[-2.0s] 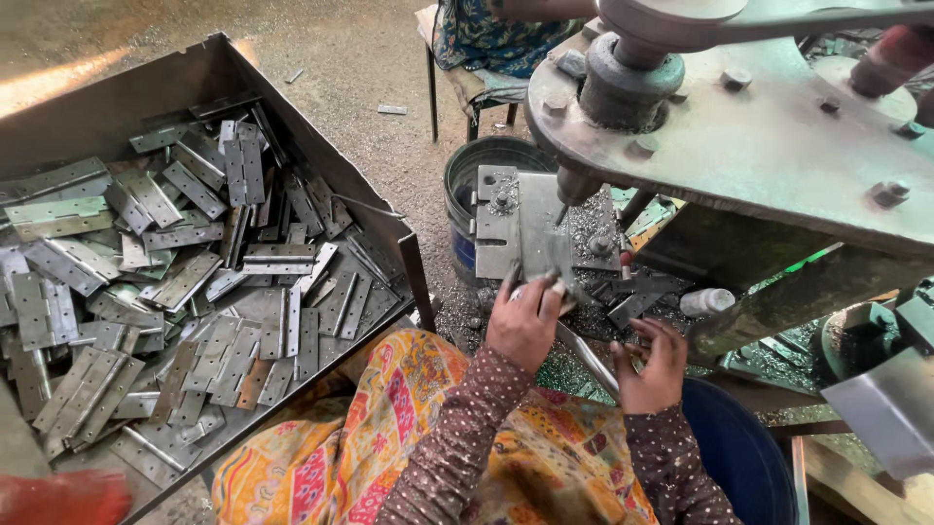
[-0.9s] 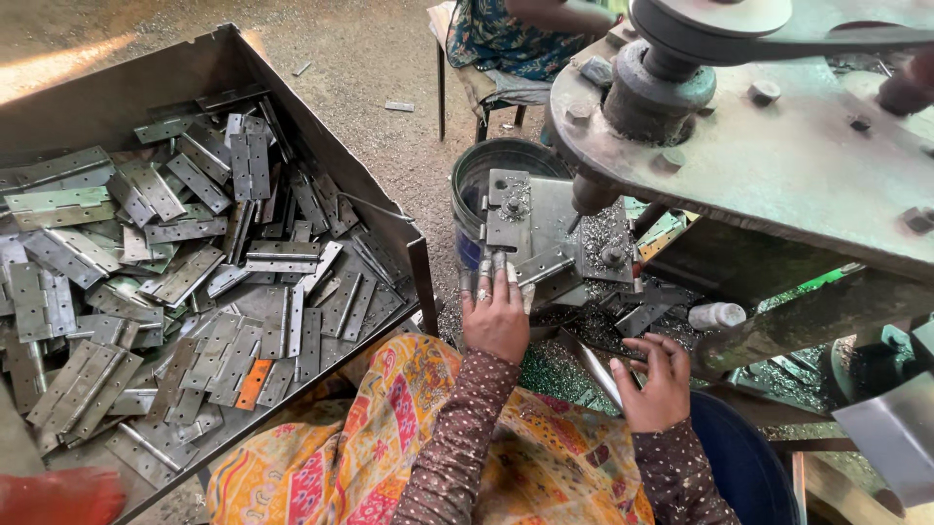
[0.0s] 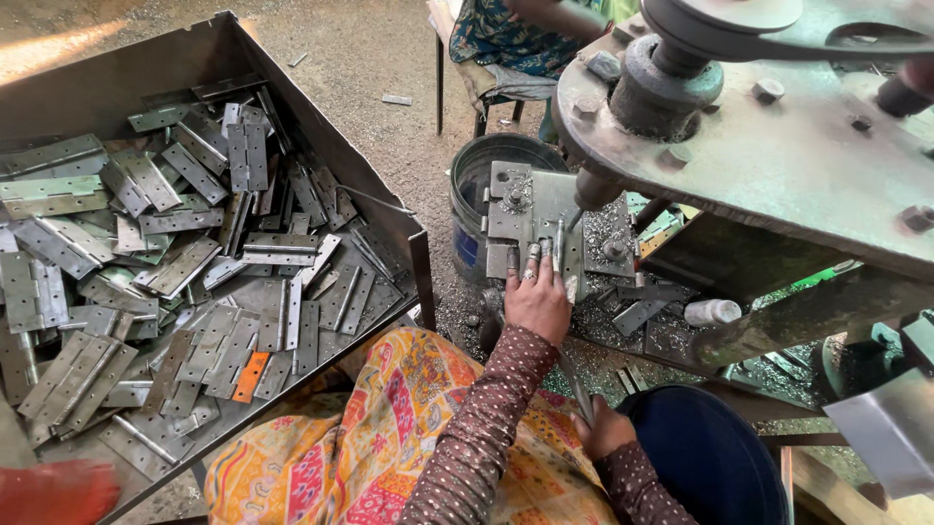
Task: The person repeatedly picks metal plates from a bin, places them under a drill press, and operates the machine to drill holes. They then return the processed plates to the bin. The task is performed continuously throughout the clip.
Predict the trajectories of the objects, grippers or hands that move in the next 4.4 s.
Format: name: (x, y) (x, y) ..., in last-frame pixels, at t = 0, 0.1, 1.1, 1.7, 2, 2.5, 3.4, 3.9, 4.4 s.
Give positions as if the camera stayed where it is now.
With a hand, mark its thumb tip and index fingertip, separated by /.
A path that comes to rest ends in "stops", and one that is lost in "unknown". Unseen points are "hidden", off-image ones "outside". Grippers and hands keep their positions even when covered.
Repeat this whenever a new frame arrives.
steel hinge with holes: (559, 258) (561, 257) (564, 226) (561, 205) (563, 199) (566, 186) stops
steel hinge with holes: (242, 367) (242, 367) (242, 367) (242, 367) (242, 367) (245, 367) (249, 366) (230, 370) (277, 370)
drill press metal lever handle: (581, 397) (582, 396) (597, 363) (595, 362) (579, 388) (628, 350) hidden hidden hidden
left hand: (556, 286)/(550, 275) (556, 288)/(551, 276) (562, 286)/(559, 271) (555, 271)/(553, 261) (555, 255)/(554, 248) (433, 331)/(422, 309) (259, 367)/(257, 361) (267, 360)/(263, 352) (288, 363)/(279, 350)
right hand: (575, 414)/(592, 395) (575, 419)/(590, 405) (585, 396)/(615, 384) (585, 395)/(613, 387) (575, 407)/(594, 397) (623, 362)/(641, 343) unknown

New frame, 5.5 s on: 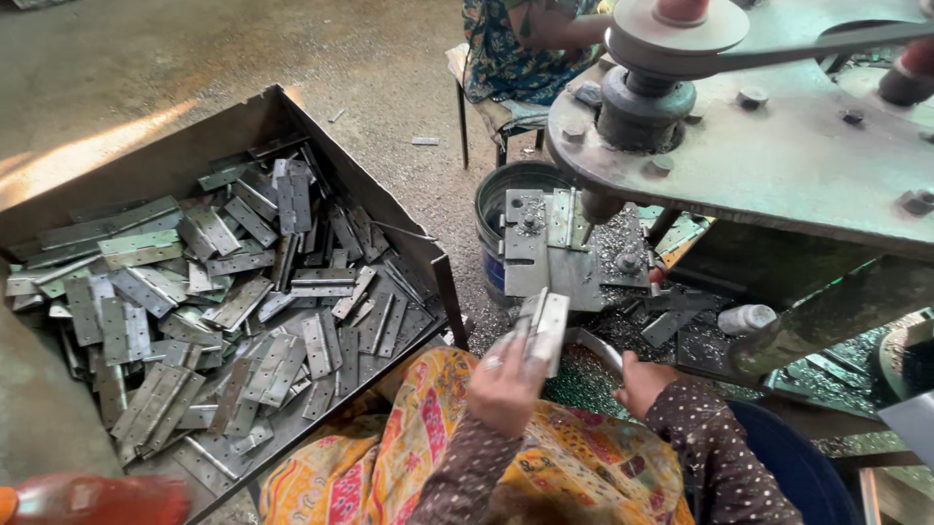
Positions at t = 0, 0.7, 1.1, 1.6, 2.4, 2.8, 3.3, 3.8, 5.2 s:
steel hinge with holes: (540, 332) (565, 271) (561, 272) (564, 269) (557, 251) (559, 233) (555, 221) (554, 223) (569, 281)
drill press metal lever handle: (606, 354) (605, 369) (602, 386) (602, 405) (598, 401) (601, 397) (606, 375) (606, 381) (616, 382)
left hand: (533, 362)/(535, 341) (568, 306)/(562, 291) (566, 305)/(560, 292) (565, 306)/(560, 289) (568, 295)/(559, 285) (567, 278)/(558, 269) (558, 274)/(558, 263) (559, 268)/(554, 260) (583, 296)/(579, 287)
right hand: (614, 394)/(635, 377) (606, 403)/(626, 394) (605, 412)/(626, 395) (597, 427)/(613, 412) (597, 426)/(613, 407) (598, 416)/(617, 404) (599, 408)/(624, 396) (601, 411)/(621, 399) (630, 364)/(641, 350)

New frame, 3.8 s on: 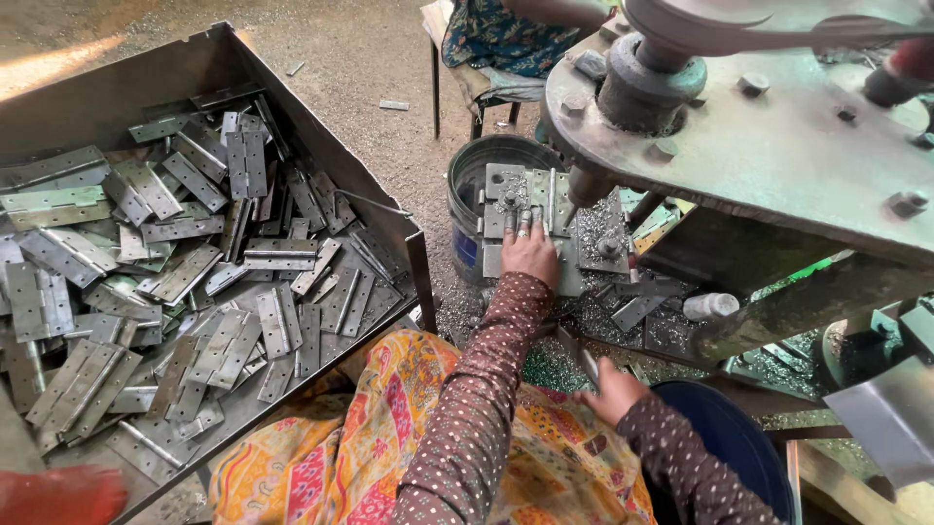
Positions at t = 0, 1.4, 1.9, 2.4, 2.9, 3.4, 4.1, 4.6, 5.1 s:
steel hinge with holes: (550, 204) (566, 267) (531, 259) (557, 255) (553, 253) (555, 255) (551, 237) (549, 210) (549, 192)
drill press metal lever handle: (588, 365) (605, 369) (602, 371) (583, 382) (589, 357) (582, 377) (581, 374) (573, 379) (573, 383)
left hand: (550, 251)/(544, 242) (579, 283)/(575, 272) (557, 291)/(528, 272) (556, 288)/(548, 269) (549, 282)/(543, 264) (550, 284)/(545, 271) (551, 281)/(543, 271) (547, 269)/(543, 259) (543, 245)/(541, 238)
right hand: (582, 395)/(602, 383) (620, 352)/(632, 338) (614, 356)/(622, 343) (575, 397)/(597, 376) (580, 391)/(602, 373) (579, 400)/(596, 380) (577, 399)/(597, 380) (569, 408)/(587, 394) (572, 406)/(589, 393)

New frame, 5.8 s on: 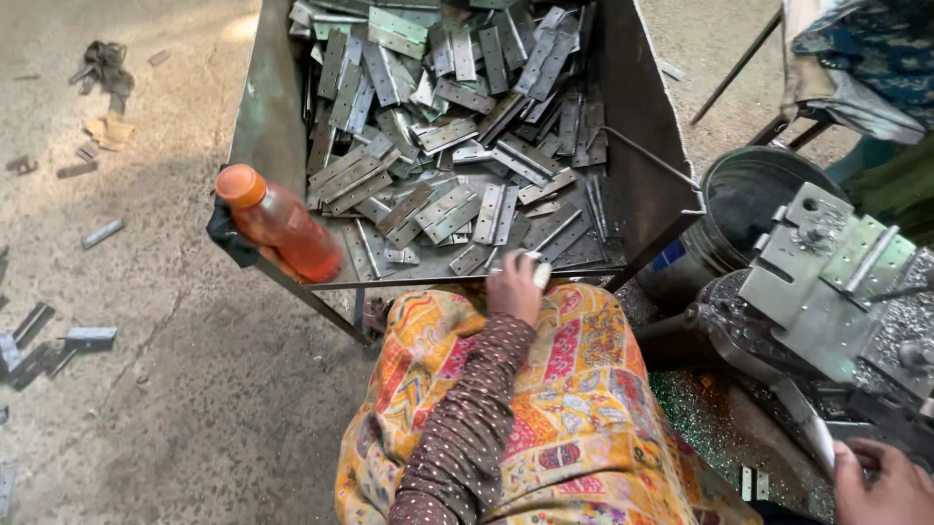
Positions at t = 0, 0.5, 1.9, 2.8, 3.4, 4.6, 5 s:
steel hinge with holes: (495, 214) (498, 220) (529, 258) (862, 329) (852, 310) (853, 267) (854, 273)
drill press metal lever handle: (811, 430) (849, 460) (811, 419) (828, 432) (744, 452) (755, 449) (750, 447)
left hand: (549, 269)/(536, 256) (515, 251)/(492, 233) (517, 270)/(531, 257) (840, 373)/(837, 325) (802, 349)/(803, 333) (813, 316)/(804, 307) (809, 320)/(804, 309)
right hand: (838, 445)/(859, 452) (870, 458)/(891, 464) (847, 443)/(855, 449) (818, 438)/(849, 433) (728, 475)/(754, 475) (736, 469)/(761, 474) (732, 467)/(758, 476)

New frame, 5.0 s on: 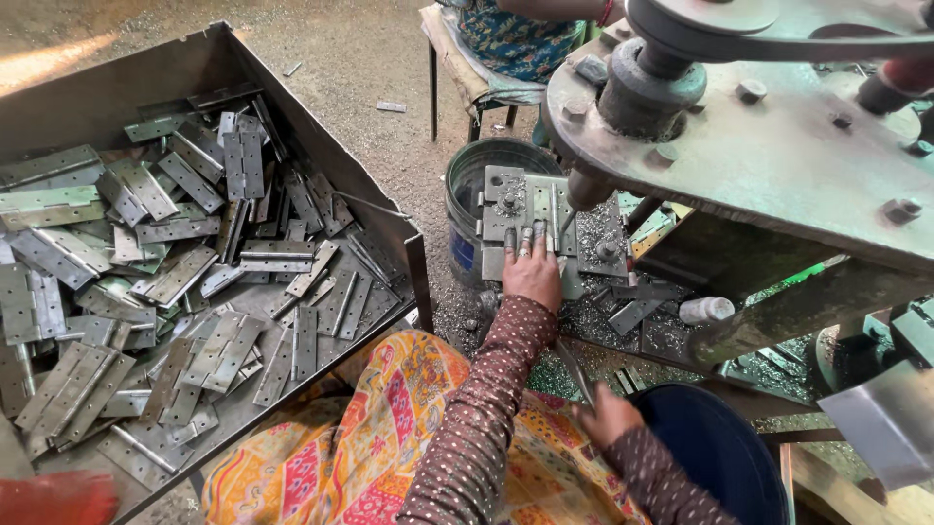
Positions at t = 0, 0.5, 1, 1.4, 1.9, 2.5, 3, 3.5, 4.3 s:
steel hinge with holes: (552, 219) (553, 207) (552, 201) (571, 272) (561, 244) (564, 264) (561, 252) (572, 198) (572, 198)
drill press metal lever handle: (579, 379) (591, 354) (582, 385) (621, 362) (618, 361) (618, 361) (599, 372) (592, 369) (599, 377)
left hand: (551, 266)/(546, 258) (546, 261)/(550, 244) (545, 242)/(541, 241) (568, 311)/(563, 292) (583, 269)/(578, 254) (570, 300)/(553, 280) (562, 287)/(549, 265) (534, 275)/(530, 263) (545, 361)/(540, 341)
right hand: (576, 404)/(596, 398) (579, 387)/(607, 378) (574, 405)/(592, 392) (619, 343)/(635, 326) (623, 347)/(640, 337) (617, 349)/(627, 336) (589, 387)/(610, 369) (583, 395)/(603, 382) (613, 298)/(618, 293)

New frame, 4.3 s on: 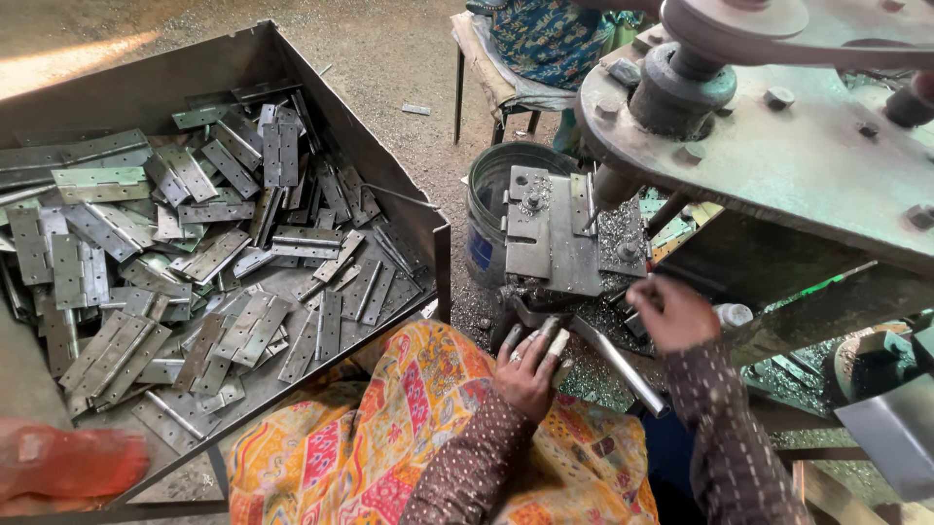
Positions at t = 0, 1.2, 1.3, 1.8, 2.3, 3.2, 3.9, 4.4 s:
steel hinge with holes: (587, 204) (586, 210) (587, 213) (592, 261) (589, 349) (546, 241) (574, 276) (571, 244)
drill press metal lever handle: (625, 370) (625, 370) (625, 370) (625, 370) (625, 370) (621, 344) (608, 347) (608, 354)
left hand: (560, 358)/(556, 338) (527, 360)/(533, 333) (528, 360)/(533, 333) (532, 359)/(532, 333) (563, 373)/(556, 330) (549, 278)/(554, 253) (565, 304)/(569, 282) (568, 277)/(564, 263)
right hand: (629, 300)/(634, 296) (597, 233)/(605, 235) (598, 238)/(605, 241) (609, 293)/(620, 301) (631, 341)/(635, 343) (609, 367)/(623, 346) (597, 383)/(625, 365) (596, 377)/(624, 368)

